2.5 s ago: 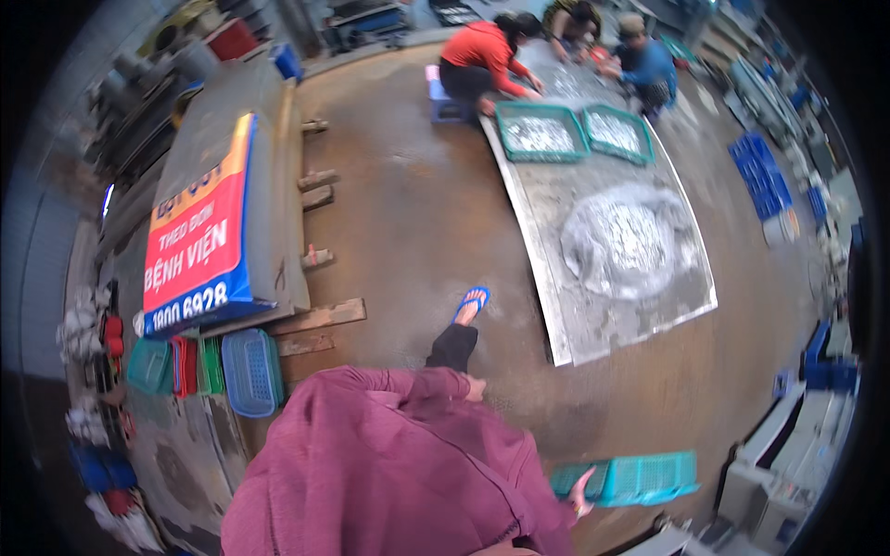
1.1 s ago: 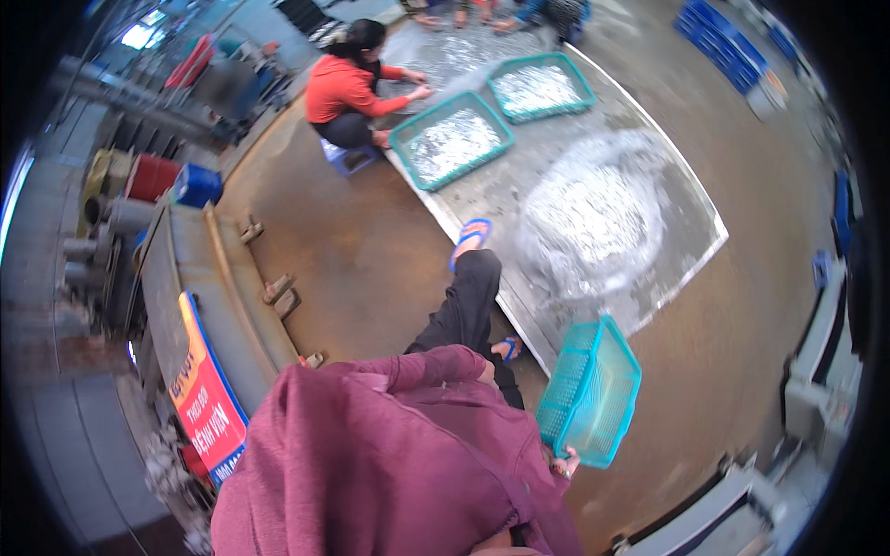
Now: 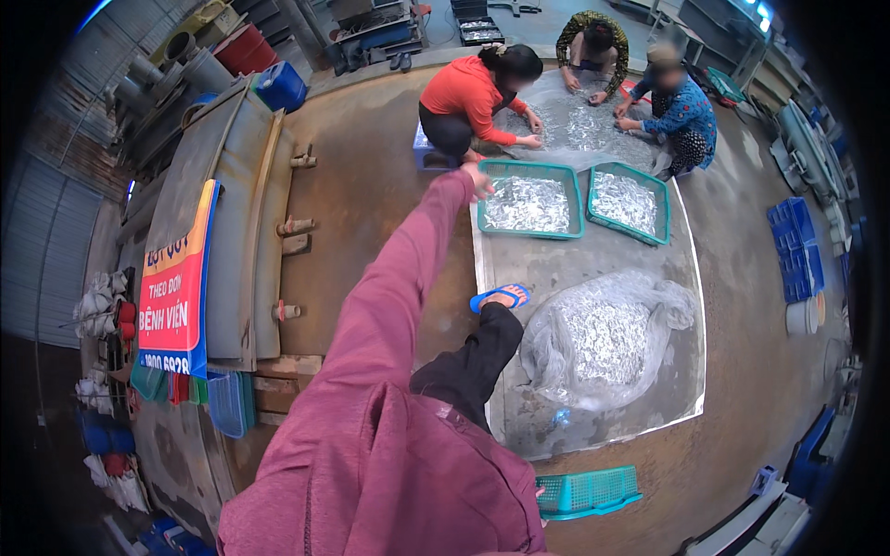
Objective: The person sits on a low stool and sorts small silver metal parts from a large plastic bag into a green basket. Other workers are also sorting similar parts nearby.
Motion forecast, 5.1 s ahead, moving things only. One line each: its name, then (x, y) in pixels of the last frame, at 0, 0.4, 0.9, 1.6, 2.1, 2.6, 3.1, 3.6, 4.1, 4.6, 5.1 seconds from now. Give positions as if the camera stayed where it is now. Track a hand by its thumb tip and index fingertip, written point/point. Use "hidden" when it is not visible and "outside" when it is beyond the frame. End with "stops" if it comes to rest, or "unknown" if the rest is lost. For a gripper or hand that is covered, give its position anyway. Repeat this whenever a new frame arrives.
teal plastic basket: (587, 493) (532, 483) (520, 464) (524, 461) (545, 478) (557, 482) (587, 450) (602, 430) (598, 443) (586, 435) (604, 437)
pink plastic stool: hidden hidden hidden hidden hidden (533, 65) (498, 152) (373, 271) (437, 309) (492, 340) (480, 347)
left hand: (487, 182)/(482, 173) (514, 359)/(504, 352) (475, 344)/(493, 316) (482, 183)/(480, 184) (528, 123)/(498, 113) (492, 147)/(471, 151) (475, 132)/(468, 129) (355, 267)/(346, 258) (523, 299)/(529, 289) stops
right hand: (550, 494)/(534, 484) (508, 511)/(492, 494) (502, 506)/(497, 493) (521, 486)/(515, 477) (553, 451)/(544, 443) (549, 480)/(541, 473) (578, 463)/(569, 451) (589, 436)/(582, 427) (589, 455)/(589, 451) (579, 446)/(580, 442) (583, 434)/(590, 435)

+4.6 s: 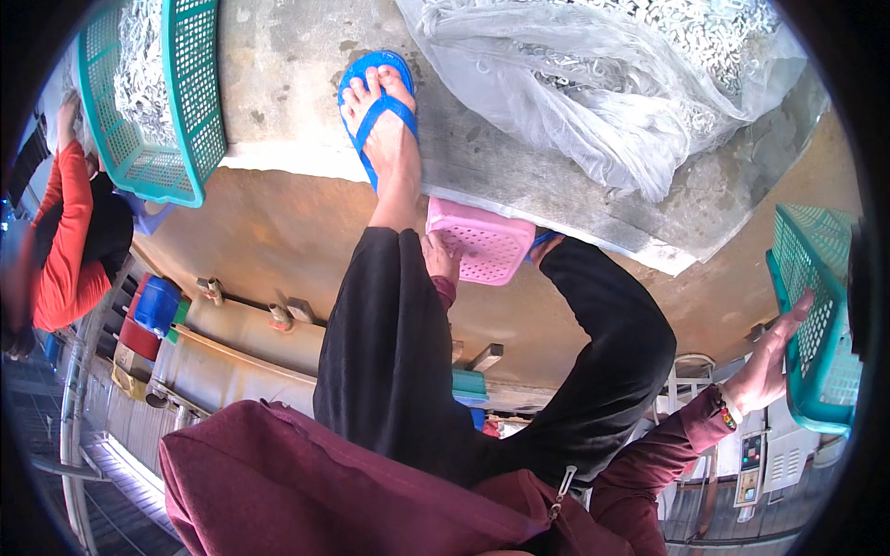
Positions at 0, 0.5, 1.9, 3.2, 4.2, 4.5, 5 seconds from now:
teal plastic basket: (818, 320) hidden (740, 288) (717, 427) stops
large clear plastic bag of metal parts: (605, 76) (605, 76) outside (587, 13) (628, 74) stops
handful of small silver metal hooks: hidden hidden hidden hidden hidden (611, 92) (731, 206)
left hand: (388, 92)/(363, 71) (397, 88)/(376, 75) (457, 127)/(525, 113) (378, 136)/(408, 52) (540, 60)/(542, 46) (577, 77)/(583, 66) (596, 69)/(602, 60)
right hand: (806, 360)/(808, 303) (810, 290)/(821, 253) (734, 304)/(750, 316) (610, 209)/(619, 174) (592, 90)/(594, 72) (632, 120)/(630, 92) (725, 213)/(735, 197)

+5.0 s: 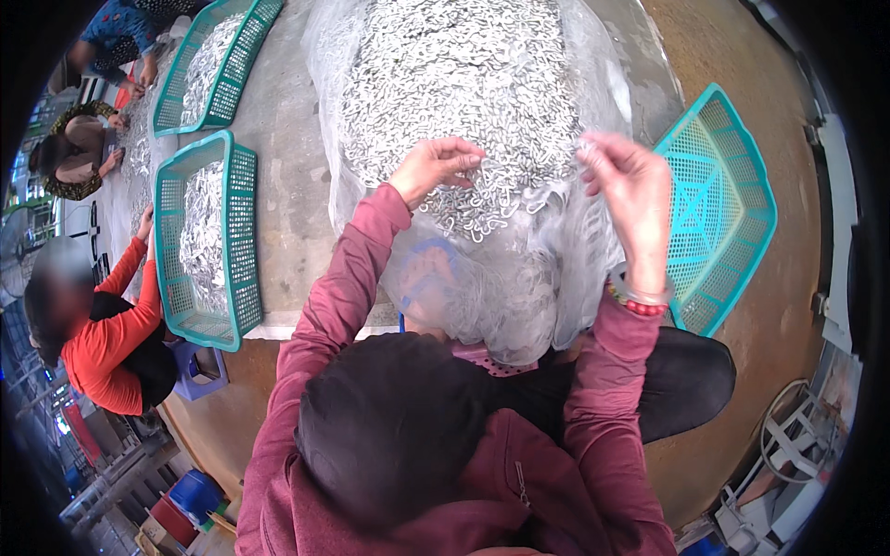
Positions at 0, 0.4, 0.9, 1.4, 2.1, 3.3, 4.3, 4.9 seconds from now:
handful of small silver metal hooks: (585, 147) (535, 145) (547, 207) (564, 229) (599, 241) hidden hidden (524, 204)
handful of small silver metal hooks: hidden (468, 150) hidden hidden (484, 231) (467, 190) (440, 195) (421, 190)
left hand: (474, 161)/(480, 156) (467, 162)/(470, 138) (458, 148)/(457, 138) (460, 155)/(461, 145) (506, 215)/(500, 209) (482, 194)/(481, 191) (441, 178)/(451, 178) (451, 227)/(441, 221)
right hand: (585, 155)/(583, 141) (543, 134)/(536, 132) (540, 211)/(542, 207) (562, 222)/(566, 220) (594, 233)/(600, 237) (520, 207)/(525, 195) (508, 184)/(516, 189) (524, 199)/(509, 191)

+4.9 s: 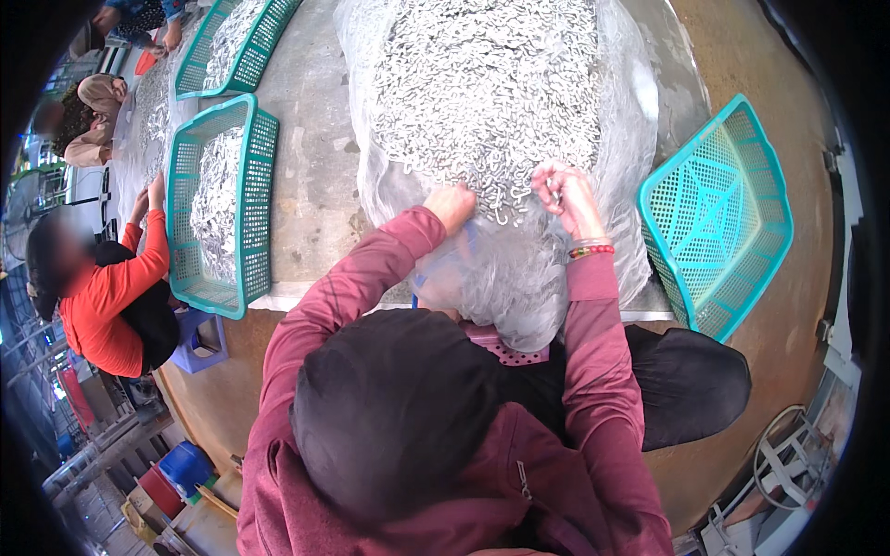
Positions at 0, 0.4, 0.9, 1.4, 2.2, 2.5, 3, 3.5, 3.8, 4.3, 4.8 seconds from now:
handful of small silver metal hooks: (551, 189) (539, 185) (524, 180) (526, 184) (529, 172) (529, 170) (550, 178) (571, 187) (584, 193) (547, 188) (688, 150)
handful of small silver metal hooks: (449, 164) (437, 160) (442, 164) (447, 169) (491, 166) (494, 170) (453, 178) (464, 177) (471, 177) hidden hidden
left hand: (473, 209)/(463, 201) (444, 137)/(448, 151) (473, 185)/(461, 178) (442, 149)/(458, 162) (494, 170)/(482, 159) (501, 177)/(487, 175) (466, 152)/(480, 162) (458, 178)/(450, 175) (489, 158)/(485, 163) (505, 158)/(502, 156) (546, 80)/(550, 70)
right hand: (550, 184)/(537, 175) (496, 202)/(512, 204) (507, 178)/(513, 174) (518, 179)/(517, 173) (523, 158)/(521, 153) (521, 162)/(522, 157) (504, 200)/(515, 200) (511, 204)/(513, 201) (596, 191)/(590, 180) (573, 178)/(551, 164) (719, 157)/(708, 123)

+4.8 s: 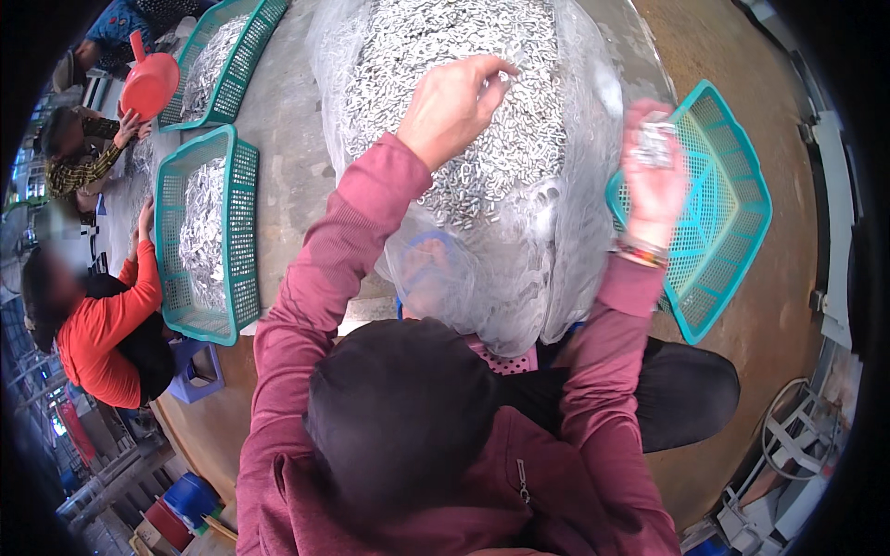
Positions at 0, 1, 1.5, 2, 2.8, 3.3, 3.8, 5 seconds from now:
handful of small silver metal hooks: (654, 142) (677, 217) stops
left hand: (504, 91)/(507, 80) (442, 158)/(437, 147) (433, 169)/(434, 164) (420, 162)/(428, 162) (439, 163)/(438, 165) (420, 161)/(429, 162) (429, 197)/(421, 187) (428, 187)/(415, 192)
right hand: (681, 143)/(667, 111) (458, 175)/(465, 169) (461, 174)/(462, 172) (479, 164)/(476, 160) (476, 151)/(468, 146) (471, 186)/(472, 175) (480, 183)/(478, 174) (493, 157)/(482, 145)

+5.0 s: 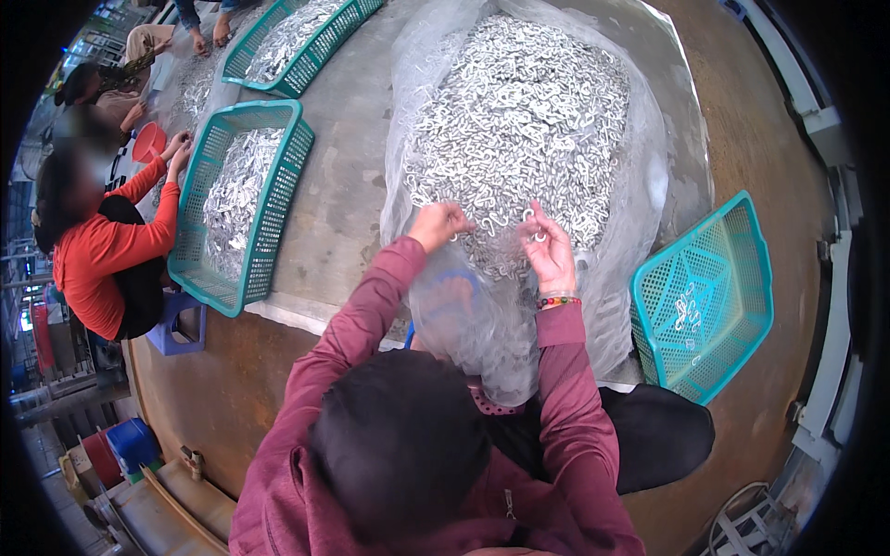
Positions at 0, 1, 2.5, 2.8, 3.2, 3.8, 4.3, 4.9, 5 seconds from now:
handful of small silver metal hooks: (535, 229) (534, 238) (511, 224) (517, 230) (562, 226) (708, 284) (684, 321) stops
left hand: (470, 226)/(455, 226) (483, 210)/(477, 209) (501, 221)/(495, 222) (520, 218)/(515, 211) (550, 231)/(561, 208) (487, 240)/(506, 196) (473, 205)/(481, 183) (469, 221)/(464, 208) (468, 219)/(464, 207)
right hand: (540, 217)/(532, 202) (540, 210)/(526, 211) (518, 214)/(512, 204) (525, 210)/(524, 199) (580, 209)/(568, 197) (702, 265)/(722, 258) (532, 246)/(535, 235) (493, 232)/(500, 225) (494, 230)/(498, 227)

